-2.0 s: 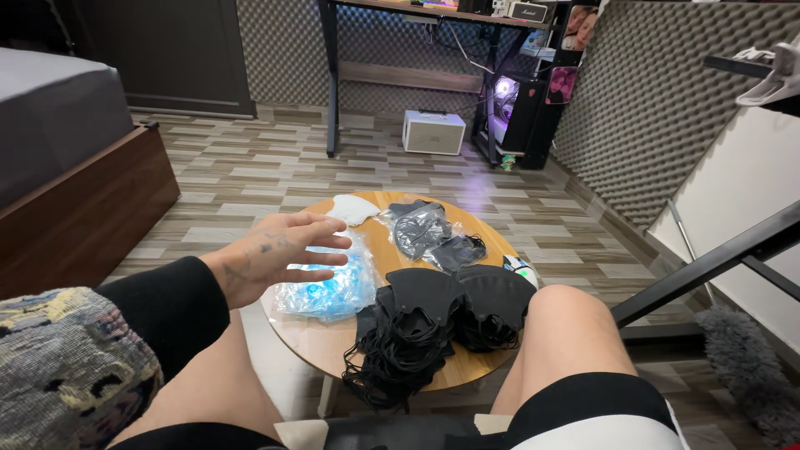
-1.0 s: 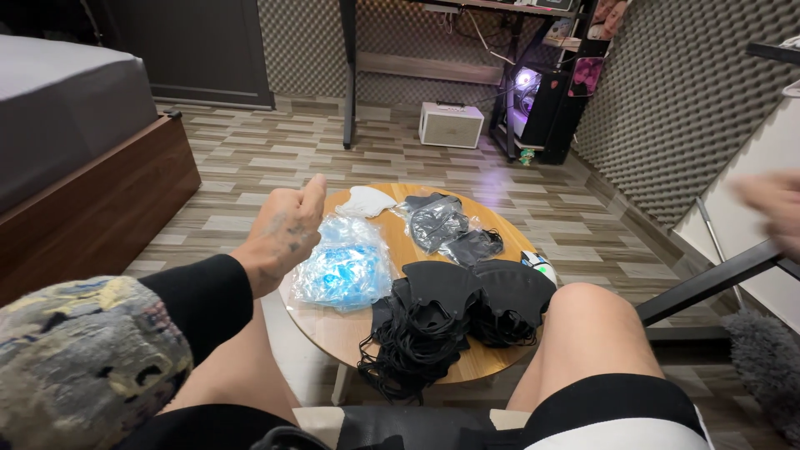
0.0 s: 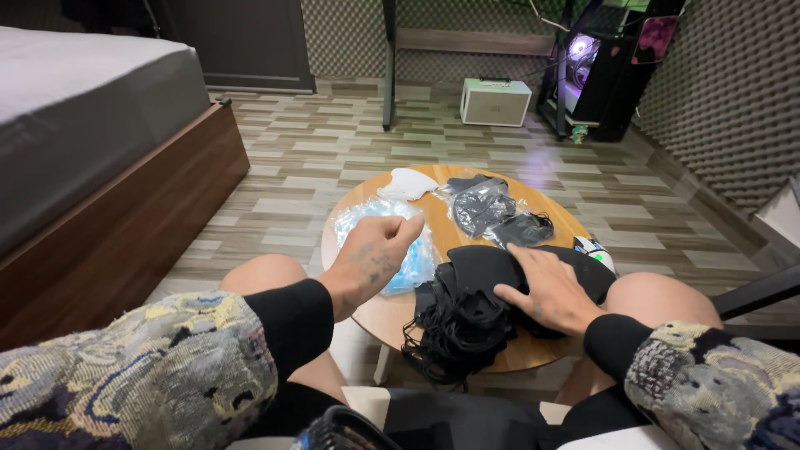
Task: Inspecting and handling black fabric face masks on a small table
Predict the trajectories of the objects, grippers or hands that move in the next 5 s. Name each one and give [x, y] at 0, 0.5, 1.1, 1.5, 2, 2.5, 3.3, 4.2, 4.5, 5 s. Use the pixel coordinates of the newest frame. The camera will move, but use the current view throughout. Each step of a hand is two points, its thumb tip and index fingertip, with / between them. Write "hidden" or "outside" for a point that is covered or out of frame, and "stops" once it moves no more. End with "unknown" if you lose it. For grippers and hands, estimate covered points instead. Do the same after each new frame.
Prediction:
black fabric face mask: [482, 269] [482, 269] [482, 271] [494, 270] [473, 229] [426, 232] [429, 241] [421, 232] [415, 230] hidden
black fabric face mask: hidden hidden hidden hidden hidden [487, 274] [487, 274] [518, 239] [515, 247] [463, 231]
left hand: [422, 220]/[394, 257] [415, 217]/[395, 249] [415, 214]/[399, 250] [416, 218]/[400, 253] [474, 179]/[448, 202] [431, 200]/[431, 222] [433, 209]/[433, 226] [409, 218]/[406, 224] [398, 198]/[418, 221] [454, 208]/[454, 221]
right hand: [496, 284]/[509, 244] [497, 293]/[513, 249] [507, 282]/[517, 255] [521, 260]/[525, 250] [506, 210]/[506, 203] [504, 240]/[508, 242] [497, 289]/[515, 254] [550, 225]/[548, 217] [534, 217]/[535, 244] [483, 203]/[487, 203]

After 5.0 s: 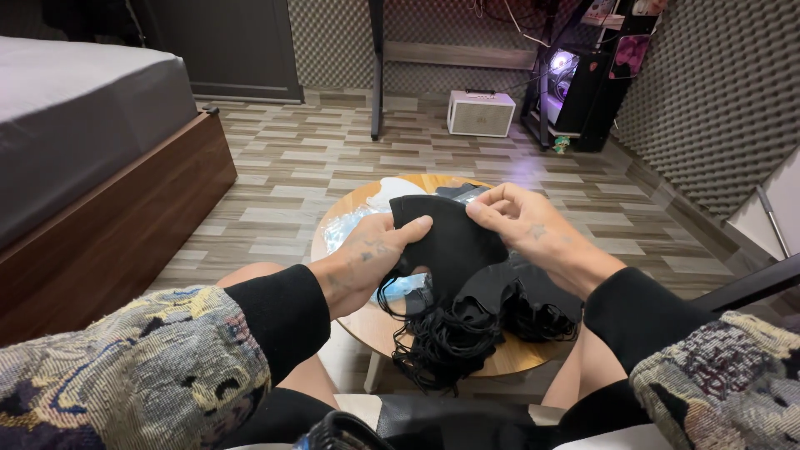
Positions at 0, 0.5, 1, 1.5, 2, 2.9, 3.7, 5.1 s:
black fabric face mask: [450, 238] [456, 234] [453, 229] [423, 217] [420, 219] [417, 217] hidden hidden
black fabric face mask: hidden hidden hidden [471, 276] [471, 276] [486, 257] [446, 238] [458, 227]
left hand: [441, 215]/[442, 228] [411, 168]/[421, 173] [414, 152]/[434, 179] [421, 202]/[420, 221] [413, 205]/[415, 220] [412, 203]/[412, 216] [431, 211]/[433, 226] [417, 165]/[422, 167]
right hand: [469, 210]/[473, 210] [471, 210]/[462, 216] [468, 204]/[458, 209] [479, 233]/[483, 235] [485, 292]/[493, 271] [507, 240]/[506, 234] [460, 217]/[463, 212] [472, 193]/[466, 209]

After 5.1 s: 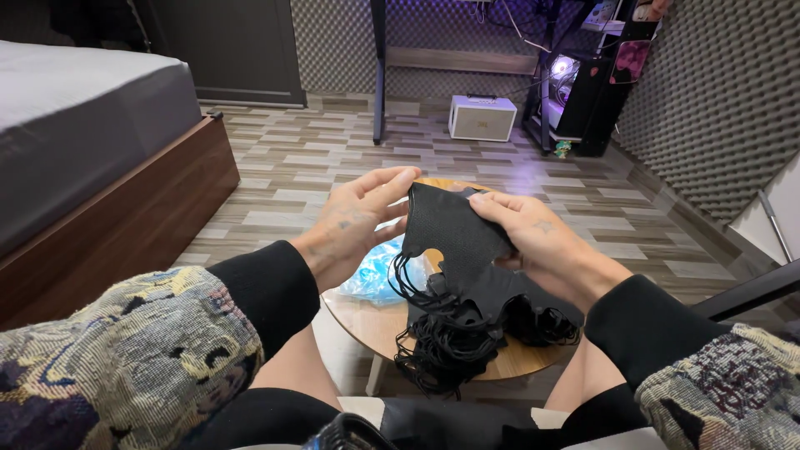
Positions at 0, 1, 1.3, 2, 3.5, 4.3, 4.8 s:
black fabric face mask: [458, 233] [426, 218] [429, 220] [426, 219] hidden hidden hidden
black fabric face mask: hidden [473, 281] [473, 281] [491, 260] [459, 231] [462, 227] [431, 223]
left hand: [417, 172]/[423, 173] [424, 207]/[424, 222] [424, 206]/[427, 224] [421, 207]/[421, 222] [452, 194]/[462, 231] [417, 162]/[433, 172] [433, 211]/[425, 221]
right hand: [472, 199]/[466, 215] [488, 264]/[491, 255] [491, 299]/[499, 282] [521, 247]/[518, 241] [482, 199]/[476, 210] [480, 198]/[465, 215] [494, 214]/[482, 229]

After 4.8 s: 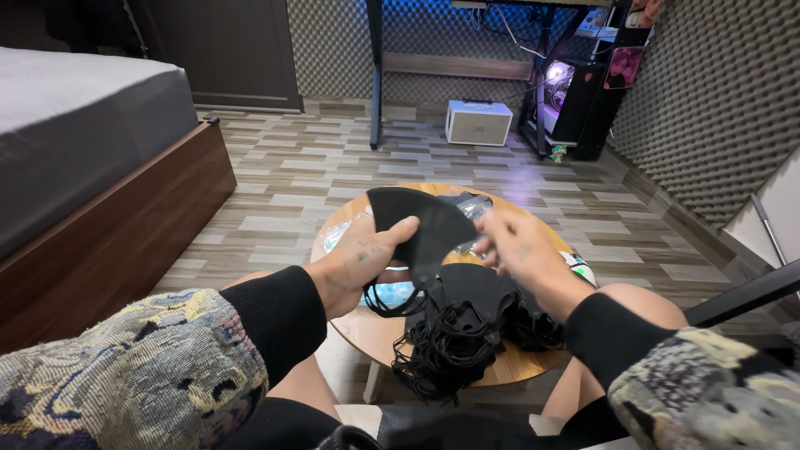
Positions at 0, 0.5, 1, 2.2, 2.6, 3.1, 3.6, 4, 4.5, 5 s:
black fabric face mask: [425, 226] [420, 226] [420, 227] [419, 226] [418, 226] [418, 226] [406, 225] [382, 204] hidden hidden
black fabric face mask: [475, 285] [475, 285] [475, 285] [475, 285] [475, 278] [482, 272] [522, 234] [445, 240] [438, 230] [443, 231]
left hand: [427, 214]/[419, 224] [413, 216]/[413, 227] [418, 213]/[414, 227] [418, 212]/[414, 225] [418, 211]/[412, 224] [415, 212]/[412, 222] [398, 212]/[397, 213] [420, 226]/[418, 224] [450, 219]/[452, 229] [431, 192]/[437, 228]
right hand: [488, 217]/[476, 232] [476, 301]/[478, 290] [480, 305]/[489, 280] [489, 294]/[499, 268] [490, 291]/[506, 265] [504, 251]/[503, 250] [547, 216]/[544, 217] [465, 206]/[463, 217] [454, 209]/[460, 208] [457, 191]/[458, 201]

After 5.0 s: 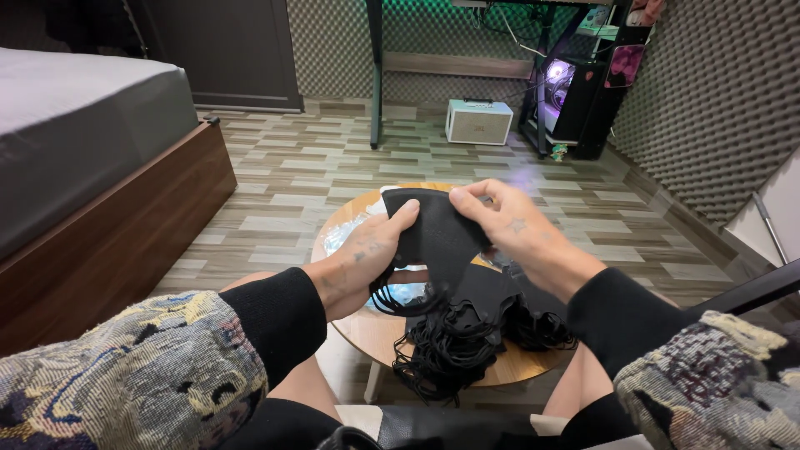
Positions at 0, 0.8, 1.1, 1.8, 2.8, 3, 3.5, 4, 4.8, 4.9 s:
black fabric face mask: [440, 233] [450, 233] [451, 231] [441, 235] [433, 234] [432, 235] [403, 222] [399, 200] hidden hidden
black fabric face mask: hidden hidden hidden [475, 289] [476, 284] [478, 283] [499, 233] [444, 249] [450, 234] [450, 234]
left hand: [427, 193]/[434, 229] [412, 174]/[419, 180] [411, 173]/[419, 175] [443, 230]/[440, 246] [430, 232]/[431, 249] [428, 233]/[428, 248] [403, 217]/[398, 224] [431, 227]/[429, 234] [446, 193]/[455, 239] [446, 198]/[454, 239]
right hand: [454, 192]/[456, 202] [463, 207]/[454, 218] [460, 202]/[452, 213] [488, 261]/[486, 249] [493, 276]/[500, 261] [495, 268]/[503, 264] [521, 220]/[523, 213] [463, 224]/[466, 221] [465, 201]/[470, 194] [464, 197]/[461, 204]

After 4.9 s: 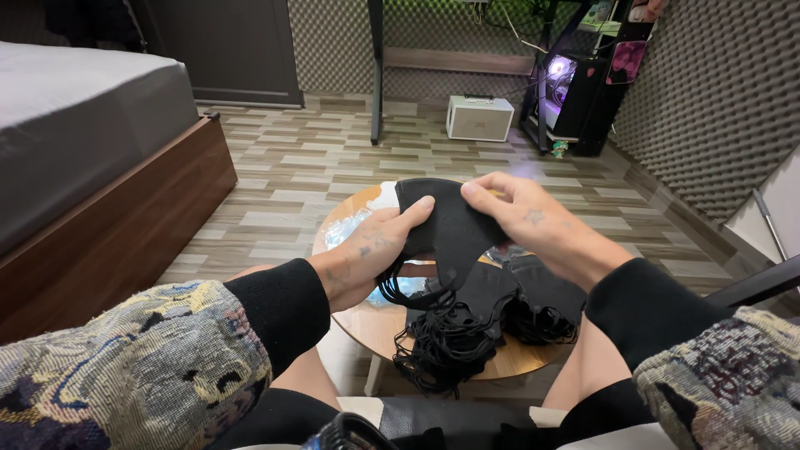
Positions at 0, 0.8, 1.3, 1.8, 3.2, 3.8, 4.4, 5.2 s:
black fabric face mask: [452, 228] [456, 217] [455, 230] [428, 215] [420, 218] hidden hidden hidden
black fabric face mask: [482, 285] [482, 285] [482, 285] [482, 285] [483, 257] [461, 243] [464, 235] [466, 222]
left hand: [449, 191]/[456, 232] [416, 158]/[423, 162] [459, 210]/[461, 232] [423, 200]/[425, 220] [416, 199]/[417, 213] [441, 225]/[435, 236] [427, 150]/[468, 226] [424, 172]/[432, 178]
right hand: [467, 191]/[463, 199] [472, 190]/[459, 208] [455, 195]/[449, 203] [487, 272]/[489, 258] [511, 238]/[511, 234] [476, 213]/[475, 216] [476, 215]/[482, 212] [478, 202]/[475, 218]

